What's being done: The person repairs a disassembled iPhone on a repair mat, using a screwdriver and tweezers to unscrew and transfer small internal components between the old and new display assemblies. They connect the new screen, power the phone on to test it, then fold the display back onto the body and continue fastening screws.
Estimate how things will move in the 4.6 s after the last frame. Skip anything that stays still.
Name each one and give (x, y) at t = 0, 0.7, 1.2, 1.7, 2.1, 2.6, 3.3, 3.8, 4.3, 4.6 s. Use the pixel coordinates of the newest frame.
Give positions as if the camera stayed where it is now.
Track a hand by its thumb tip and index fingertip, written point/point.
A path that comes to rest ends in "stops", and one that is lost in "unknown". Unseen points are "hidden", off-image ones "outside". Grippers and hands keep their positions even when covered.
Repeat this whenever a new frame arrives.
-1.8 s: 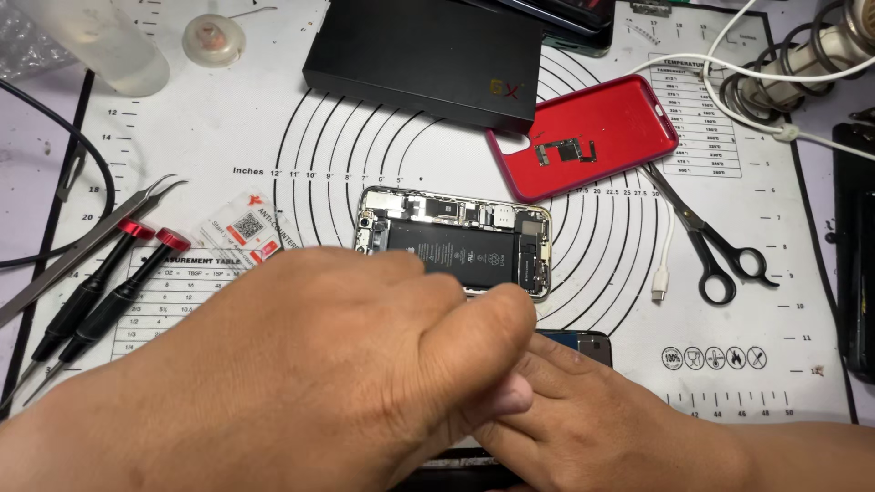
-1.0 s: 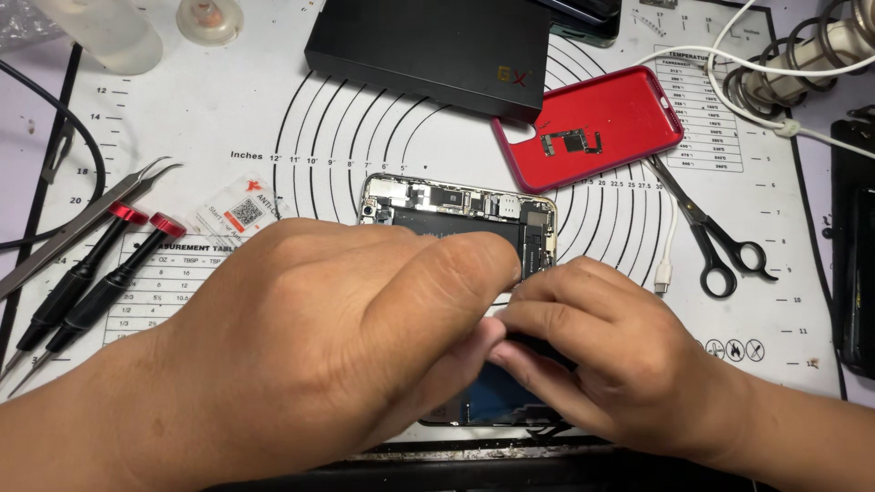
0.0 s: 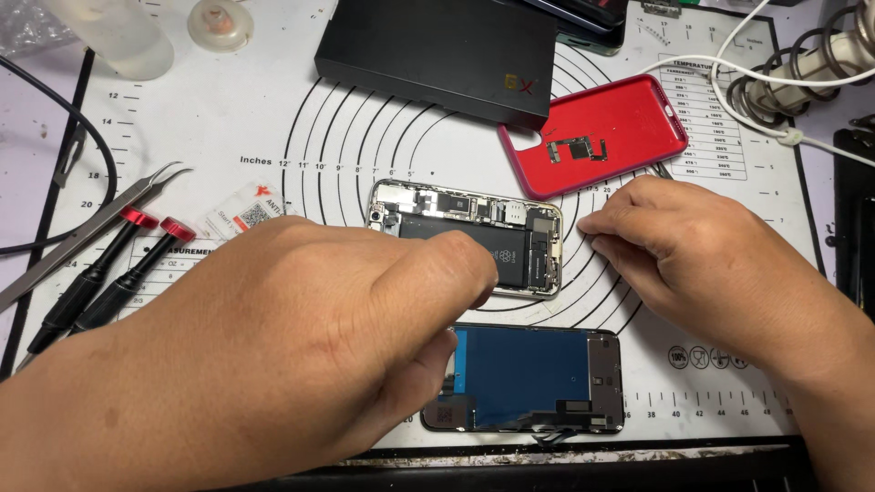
phone display assembly with blue backing: (522, 379) (522, 379) (522, 379) (522, 379) (522, 379) (522, 379) (474, 379) (486, 372) (482, 373) (487, 383)
black screwdriver with red cap: (85, 284) (85, 284) (85, 284) (85, 284) (85, 284) (85, 284) hidden hidden (123, 226) (115, 236)
black screwdriver with red cap: (120, 290) (120, 290) (120, 290) (120, 290) (120, 290) (120, 290) (120, 290) (120, 290) (120, 290) (180, 268)
silver screwdriver: hidden hidden hidden hidden hidden hidden hidden (144, 329) (177, 255) (203, 271)
left hand: (430, 333)/(445, 303) (494, 407)/(457, 352) (495, 399)/(437, 367) (473, 365)/(516, 330) (448, 442)/(460, 398) (458, 418)/(426, 404) (269, 266)/(302, 155) (159, 251)/(234, 212) (106, 278)/(105, 280) (176, 324)/(154, 292)
right hand: (596, 256)/(591, 235) (606, 218)/(611, 199) (515, 385)/(487, 351) (513, 374)/(503, 337) (557, 295)/(570, 283) (592, 250)/(589, 234) (471, 400)/(457, 330) (477, 386)/(467, 319) (457, 386)/(450, 325) (451, 389)/(444, 320)

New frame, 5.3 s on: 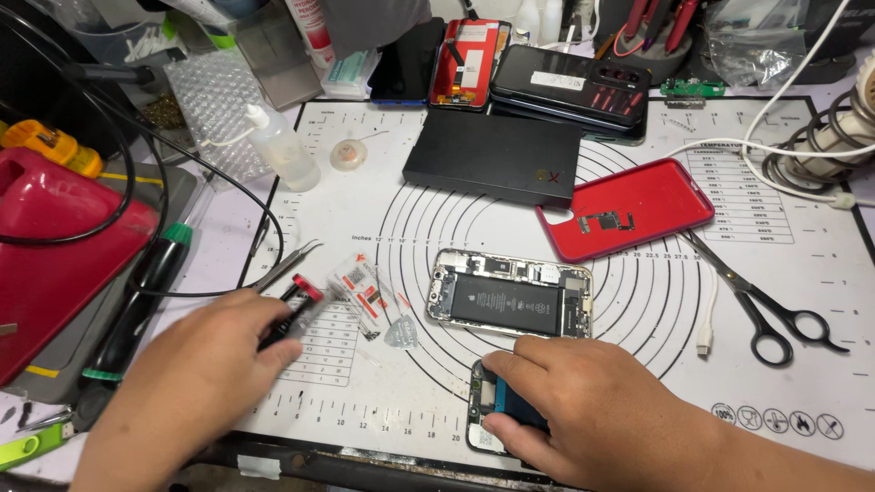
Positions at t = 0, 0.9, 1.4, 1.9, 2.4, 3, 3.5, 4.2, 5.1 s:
phone display assembly with blue backing: (520, 407) (517, 405) (509, 396) (512, 399) (523, 404) (520, 404) (497, 399) (548, 410) (533, 405)
black screwdriver with red cap: hidden (366, 385) (432, 403) (439, 411) (436, 409) (433, 407) (428, 364) (421, 310) (410, 314)
black screwdriver with red cap: (284, 317) (325, 327) (358, 336) hidden hidden hidden hidden (343, 440) (343, 440)
silver screwdriver: (309, 314) (357, 329) (396, 341) hidden hidden hidden hidden (376, 460) (376, 460)
left hand: (293, 350)/(281, 323) (404, 411)/(386, 298) (456, 442)/(457, 403) (447, 438)/(449, 413) (473, 428)/(470, 403) (460, 418)/(460, 406) (441, 410)/(426, 364) (444, 340)/(424, 265) (445, 333)/(443, 283)
right hand: (493, 430)/(489, 366) (498, 428)/(493, 369) (499, 436)/(495, 365) (499, 439)/(497, 366) (512, 438)/(493, 366) (508, 435)/(497, 367) (495, 414)/(496, 394) (633, 303)/(625, 282) (501, 438)/(501, 370)

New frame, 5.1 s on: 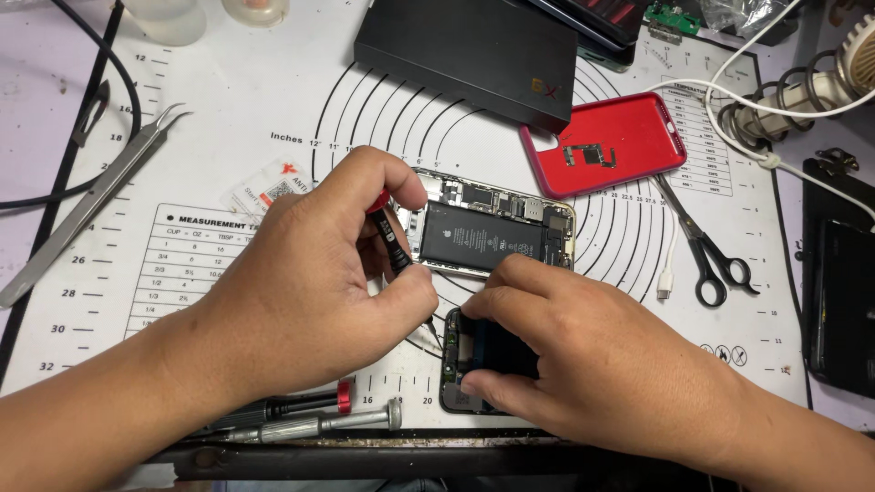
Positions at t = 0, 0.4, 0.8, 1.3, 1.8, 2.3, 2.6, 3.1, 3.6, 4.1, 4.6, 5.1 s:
phone display assembly with blue backing: (509, 355) (507, 354) (511, 353) (510, 355) (511, 359) (511, 362) (523, 365) (523, 365) (523, 365) (523, 365) (523, 365) (496, 368)
black screwdriver with red cap: (399, 257) (398, 253) (394, 237) (399, 240) (401, 235) (411, 248) (420, 260) (410, 234) (364, 228) (375, 233) (379, 235) (326, 242)
black earpiece speaker flex cable: (465, 347) (465, 347) (465, 347) (465, 347) (465, 348) (465, 349) (475, 366) (548, 364) (671, 252) (636, 240) stops
left hand: (417, 278)/(417, 213) (423, 275)/(419, 213) (421, 257)/(410, 193) (420, 260)/(412, 201) (423, 257)/(420, 199) (429, 274)/(426, 210) (440, 281)/(443, 222) (426, 248)/(424, 188) (371, 221)/(376, 158) (384, 227)/(384, 173) (391, 227)/(393, 178) (364, 214)/(366, 166)
right hand: (472, 393)/(467, 317) (473, 395)/(476, 321) (479, 401)/(480, 319) (475, 401)/(474, 317) (476, 399)/(476, 319) (477, 402)/(476, 320) (491, 402)/(502, 339) (577, 383)/(587, 343) (683, 251)/(675, 212) (643, 235)/(635, 210) (573, 444)/(567, 332) (522, 427)/(517, 313)

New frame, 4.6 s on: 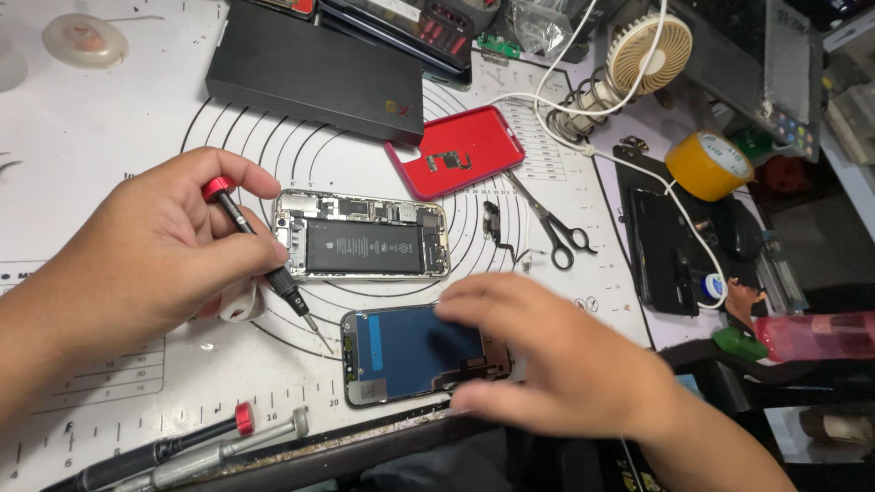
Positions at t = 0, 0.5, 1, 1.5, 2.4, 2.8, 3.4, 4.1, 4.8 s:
phone display assembly with blue backing: (424, 353) (396, 359) (569, 278) (620, 245) (645, 243) stops
black screen box: (317, 77) (317, 77) (317, 77) (317, 77) (317, 77) (314, 74) (284, 99) (213, 137) (222, 130)
black screwdriver with red cap: (267, 260) (214, 279) (207, 260) (216, 264) (213, 303) (178, 293) (192, 252) (198, 259) (188, 257)
left hand: (277, 249)/(273, 203) (253, 244)/(247, 197) (225, 246)/(212, 193) (222, 252)/(218, 197) (284, 236)/(289, 233) (245, 223)/(275, 209) (232, 164)/(264, 156) (205, 157)/(246, 105) (159, 129)/(211, 155)
right hand: (472, 407)/(452, 313) (430, 407)/(408, 306) (579, 346)/(565, 261) (674, 234)/(565, 229) (475, 220)/(485, 153) (325, 149)/(317, 34) (299, 159)/(263, 51) (227, 143)/(198, 101) (248, 81)/(246, 97)

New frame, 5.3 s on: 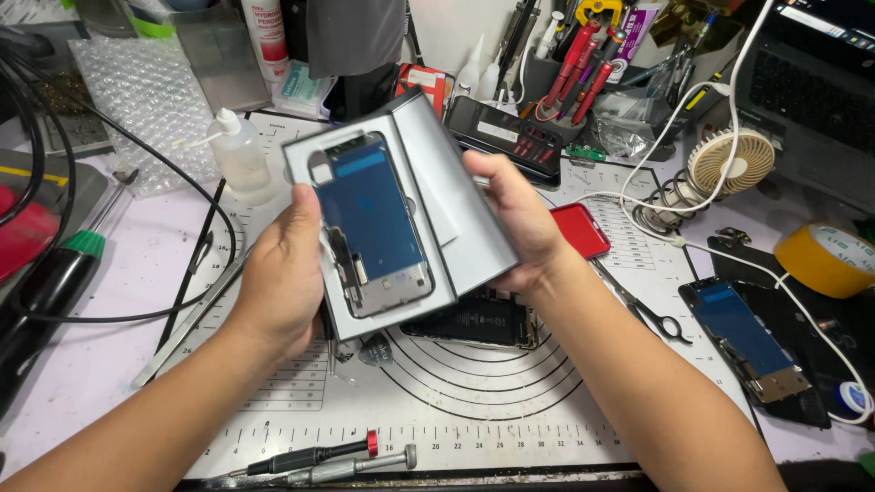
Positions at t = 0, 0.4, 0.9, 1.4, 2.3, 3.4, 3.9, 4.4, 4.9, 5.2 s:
phone display assembly with blue backing and white sticker: (370, 223) (372, 222) (358, 210) (411, 196) (503, 398) stops
black screen box: (390, 219) (374, 224) (346, 207) (355, 219) (373, 115) (396, 139) stops
black screwdriver with red cap: (330, 335) (334, 350) (334, 341) (331, 334) (390, 189) (348, 287) (350, 296) (347, 286) (346, 289) (344, 295)
black earpiece speaker flex cable: (583, 309) (583, 309) (583, 309) (583, 309) (583, 309) (583, 302) (526, 389) (466, 376) stops
left hand: (299, 190)/(354, 197) (298, 192)/(361, 223) (322, 198)/(341, 216) (302, 188)/(343, 199) (359, 67)/(379, 108) (373, 302)/(383, 265) (378, 305)/(381, 262) (374, 298)/(372, 246) (374, 301)/(368, 249) (369, 304)/(361, 248)
right hand: (472, 151)/(418, 178) (437, 171)/(422, 165) (386, 249)/(404, 186) (441, 181)/(440, 195) (521, 395)/(521, 363) (584, 322)/(576, 284) (559, 369)/(543, 344) (472, 375)/(467, 354) (479, 394)/(475, 354) (477, 399)/(472, 355)

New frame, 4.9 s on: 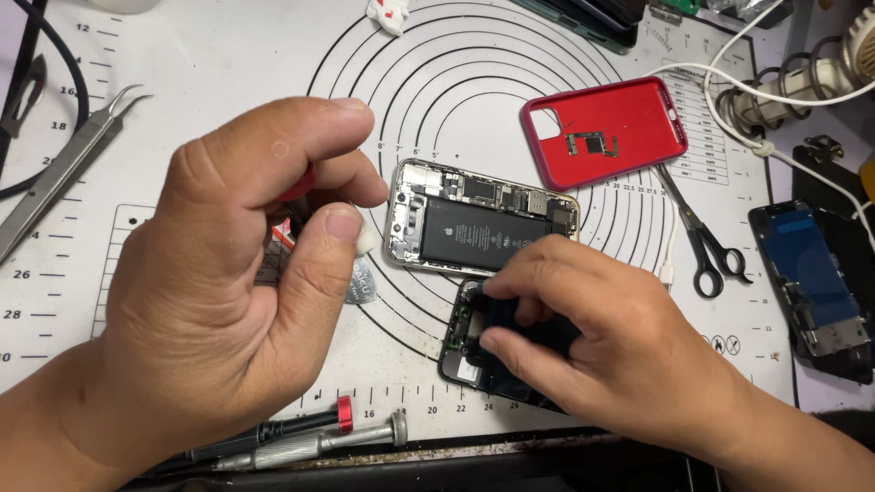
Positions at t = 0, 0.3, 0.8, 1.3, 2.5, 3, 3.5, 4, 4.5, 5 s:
phone display assembly with blue backing and white sticker: (513, 355) (517, 347) (517, 348) (549, 356) stops
black screwdriver with red cap: (295, 194) (294, 203) (304, 209) (331, 225) (396, 280) (387, 286) (342, 285) (610, 115) (631, 242) (734, 290)
left hand: (348, 215)/(338, 117) (340, 218)/(322, 115) (357, 227)/(337, 119) (337, 260)/(395, 114) (408, 321)/(440, 198) (393, 304)/(405, 195) (374, 315)/(374, 210) (583, 218)/outside (601, 316)/(684, 103) (664, 330)/(761, 250)
right hand: (493, 343)/(492, 291) (487, 345)/(484, 287) (482, 347)/(481, 291) (551, 448)/(562, 300) (624, 219)/(624, 209) (598, 241)/(599, 231) (590, 231)/(604, 226) (683, 217)/(674, 238) (688, 276)/(692, 260) (676, 296)/(685, 277)

